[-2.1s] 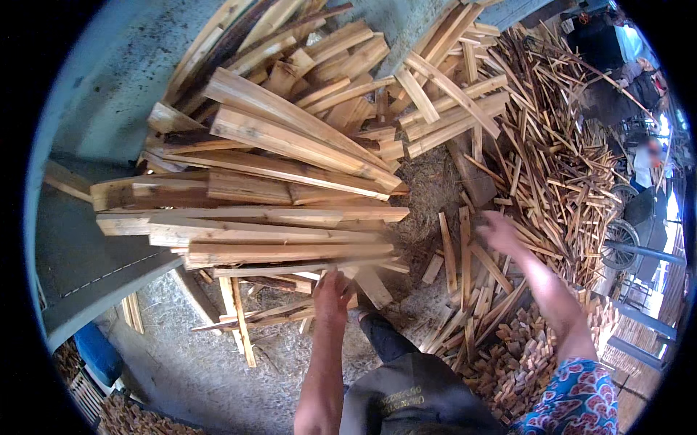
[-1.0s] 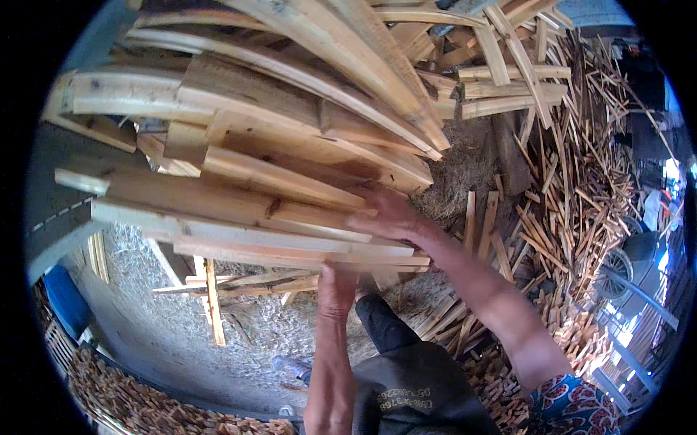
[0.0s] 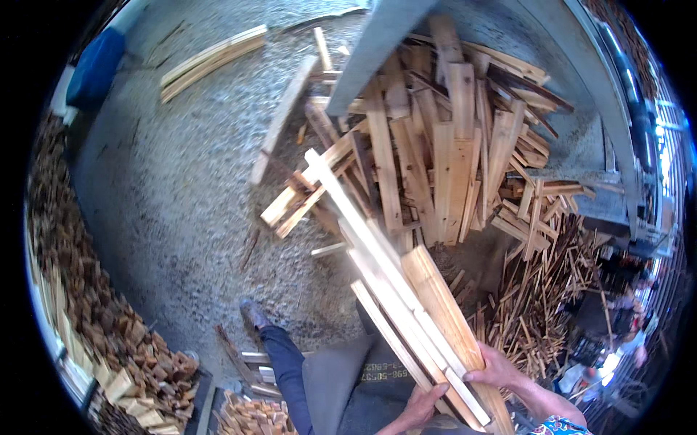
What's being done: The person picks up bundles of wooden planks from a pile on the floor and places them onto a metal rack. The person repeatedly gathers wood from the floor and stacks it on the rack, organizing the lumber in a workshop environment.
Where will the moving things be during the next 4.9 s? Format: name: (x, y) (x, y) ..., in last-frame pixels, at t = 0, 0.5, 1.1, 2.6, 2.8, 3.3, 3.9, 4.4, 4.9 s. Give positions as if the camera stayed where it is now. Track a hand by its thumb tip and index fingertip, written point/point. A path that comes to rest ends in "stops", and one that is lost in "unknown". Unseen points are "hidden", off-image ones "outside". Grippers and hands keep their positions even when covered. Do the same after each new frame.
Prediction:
bundle of pale narrow planks: (408, 315) (345, 360) (334, 373) (242, 330) (149, 336) (114, 393) (117, 384) stops
dark bark-edged slats: hidden hidden hidden hidden hidden (119, 422) (147, 415) (148, 311) (193, 327)
left hand: (443, 381)/(444, 367) (368, 391)/(383, 378) (352, 388)/(372, 377) (274, 363)/(271, 345) (198, 386)/(192, 358) (124, 414)/(127, 414) (157, 418)/(152, 409) (154, 382)/(143, 375) (148, 390)/(128, 391)
right hand: (461, 375)/(461, 344) (382, 387)/(395, 367) (367, 381)/(385, 368) (269, 351)/(277, 316) (170, 393)/(178, 325) (106, 402)/(91, 378) (184, 411)/(185, 392) (219, 381)/(219, 374) (258, 385)/(257, 377)

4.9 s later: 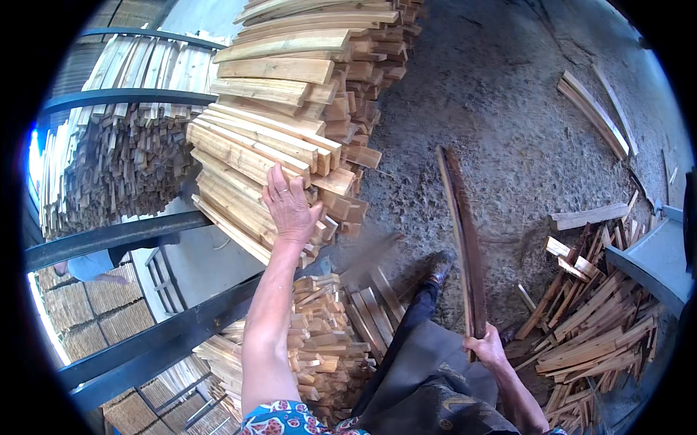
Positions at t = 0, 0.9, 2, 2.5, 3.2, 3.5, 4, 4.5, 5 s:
dark bark-edged slats: (464, 245) (481, 266) outside hidden hidden hidden hidden hidden hidden
bundle of wide knotty planks: (601, 349) (601, 349) (601, 349) (601, 349) (602, 340) (602, 343) (594, 337) (591, 342) (573, 349)
left hand: (319, 205)/(302, 178) (459, 406)/(478, 405) (521, 409)/(523, 405) (550, 352)/(550, 342) (561, 330)/(556, 322) (566, 329)/(559, 322) (568, 335)/(561, 326) (555, 356)/(558, 344) (559, 341)/(554, 335)
right hand: (466, 341)/(469, 333) (469, 349)/(446, 332) outside (577, 367)/(584, 372) (572, 361)/(582, 362) (572, 364)/(579, 365) (569, 370)/(571, 367) (562, 368)/(566, 368) (559, 369)/(560, 364)

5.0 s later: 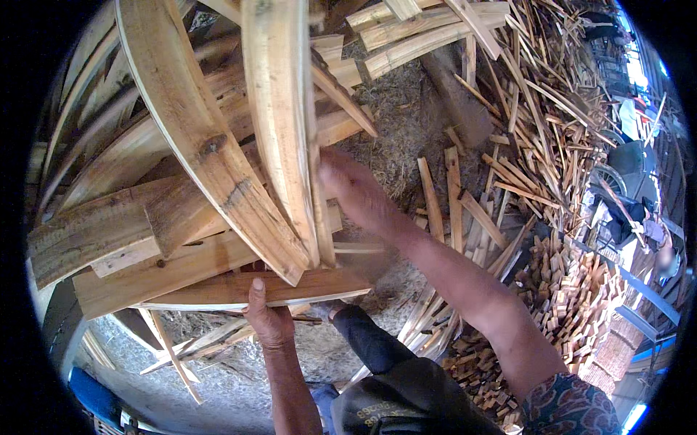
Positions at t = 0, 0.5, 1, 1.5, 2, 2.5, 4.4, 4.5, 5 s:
bundle of wide knotty planks: (251, 152) (231, 150) (221, 176) (219, 212) (237, 302) outside outside outside outside
left hand: (252, 281)/(256, 266) (283, 303)/(269, 272) (302, 281)/(274, 263) (317, 289)/(280, 271) (420, 354)/(368, 333) outside outside outside outside
right hand: (315, 185)/(310, 157) (299, 195)/(300, 181) (301, 164)/(287, 155) (298, 214)/(294, 206) (366, 280)/(364, 269) outside outside outside outside

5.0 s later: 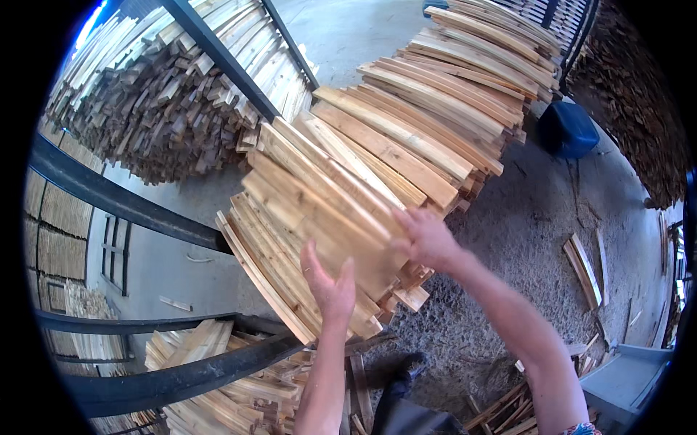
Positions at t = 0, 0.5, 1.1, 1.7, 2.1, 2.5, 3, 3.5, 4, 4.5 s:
bundle of wide knotty planks: (332, 201) (323, 205) (351, 204) (351, 204) hidden hidden hidden hidden hidden hidden
short pale plank: hidden (275, 234) (303, 283) (331, 415) hidden hidden hidden hidden hidden hidden
thin wood strip: hidden hidden (383, 188) outside hidden hidden hidden hidden hidden hidden
thin reddish bark strip: (512, 378) (512, 378) (512, 378) (512, 378) (512, 378) (512, 378) (512, 378) (512, 377) (526, 380) (516, 397)
narrow light plank: (523, 377) (523, 377) (523, 377) (523, 377) (523, 377) (523, 377) (523, 377) (523, 377) (520, 380) (510, 417)
left hand: (351, 251)/(321, 235) (343, 247)/(325, 235) (332, 350)/(310, 326) outside outside/(411, 427) outside (475, 411)/(472, 405) (492, 392)/(491, 383) (493, 402)/(496, 391) (478, 413)/(483, 403)
right hand: (392, 251)/(396, 213) (390, 257)/(393, 224) (427, 258)/(438, 228) outside outside (500, 422)/(508, 420) (503, 407)/(518, 408) (503, 407)/(517, 406) (514, 408)/(514, 404) (520, 410)/(517, 406)

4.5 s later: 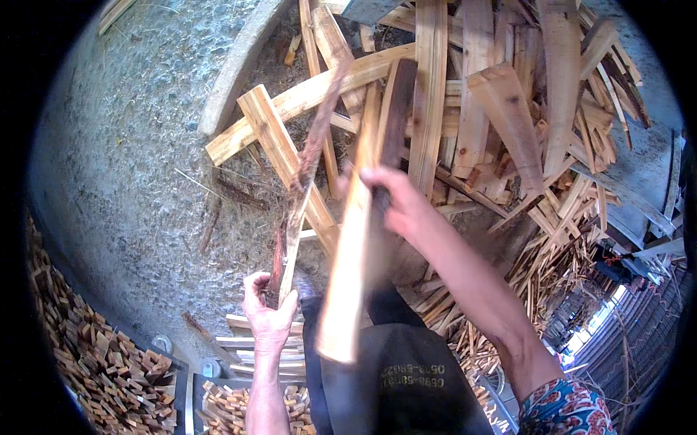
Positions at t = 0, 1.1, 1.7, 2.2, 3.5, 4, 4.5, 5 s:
thin pale stick: (373, 219) (373, 219) (377, 227) (432, 263) hidden hidden hidden hidden
thin brown stick: (457, 185) (457, 185) (453, 188) (496, 274) hidden hidden hidden hidden
wide tan plank: (510, 122) (510, 122) (510, 122) (510, 122) (458, 211) (473, 338) (455, 367) (463, 323)
long light plank: (561, 76) (561, 76) (561, 76) (561, 76) (524, 193) (487, 301) (491, 359) (455, 304)
left hand: (292, 293)/(270, 277) (362, 300)/(357, 290) (402, 218)/(408, 219) (499, 306)/(494, 300) (396, 203)/(387, 185) (328, 240)/(348, 227) (399, 296)/(404, 286) (386, 318)/(385, 295)
right hand: (362, 177)/(349, 171) (473, 215)/(486, 186) (446, 223)/(449, 202) (483, 303)/(478, 286) (482, 283)/(488, 256) (477, 336)/(457, 312) (459, 360)/(446, 321) (527, 181)/(536, 167)

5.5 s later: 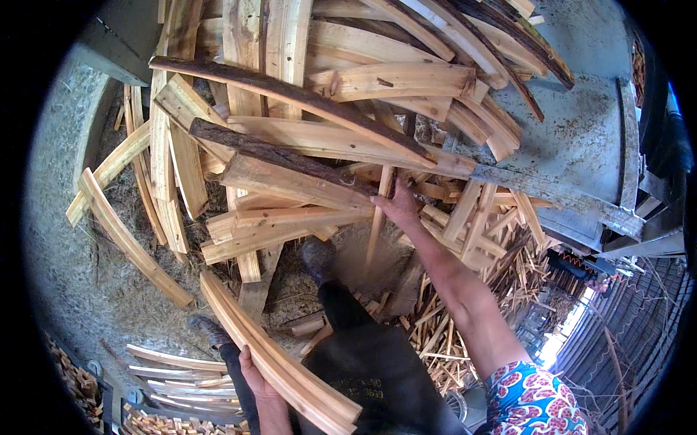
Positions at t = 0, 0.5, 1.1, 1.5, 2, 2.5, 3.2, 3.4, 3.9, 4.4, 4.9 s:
wide tan plank: (272, 364) (272, 349) (281, 309) (302, 277) (277, 284) (232, 292) hidden hidden hidden hidden hidden
long light plank: (283, 350) (279, 334) (286, 296) (305, 263) (281, 272) (227, 268) hidden hidden hidden hidden hidden
dark bark-covered slab: (289, 158) (450, 289) hidden hidden hidden hidden hidden hidden hidden hidden hidden
thin pointed stick: (379, 215) (480, 352) hidden hidden hidden hidden hidden hidden hidden hidden hidden
long bark-edged strip: (300, 100) (300, 100) (240, 135) hidden hidden hidden hidden hidden hidden hidden hidden
bundle of short tan planks: (300, 204) (300, 204) (300, 204) (300, 204) (291, 227) (235, 239) (248, 170) (253, 175) (277, 201) (282, 378) (224, 382)
left hand: (246, 347)/(256, 335) (245, 344)/(254, 329) (281, 317)/(285, 303) (325, 278)/(320, 267) (309, 266)/(311, 256) (263, 286)/(257, 267) (261, 226)/(239, 204) (238, 227)/(246, 207) (256, 247)/(277, 220) outside/(345, 381) (262, 413)/(284, 384)
right hand: (372, 199)/(393, 175) (481, 332)/(488, 316) (343, 187)/(351, 169) (473, 285)/(475, 264) (345, 221)/(332, 189) (299, 266)/(297, 230) (316, 196)/(305, 174) (306, 203)/(297, 172) (333, 243)/(332, 182) (370, 426)/(373, 339) (261, 406)/(275, 358)

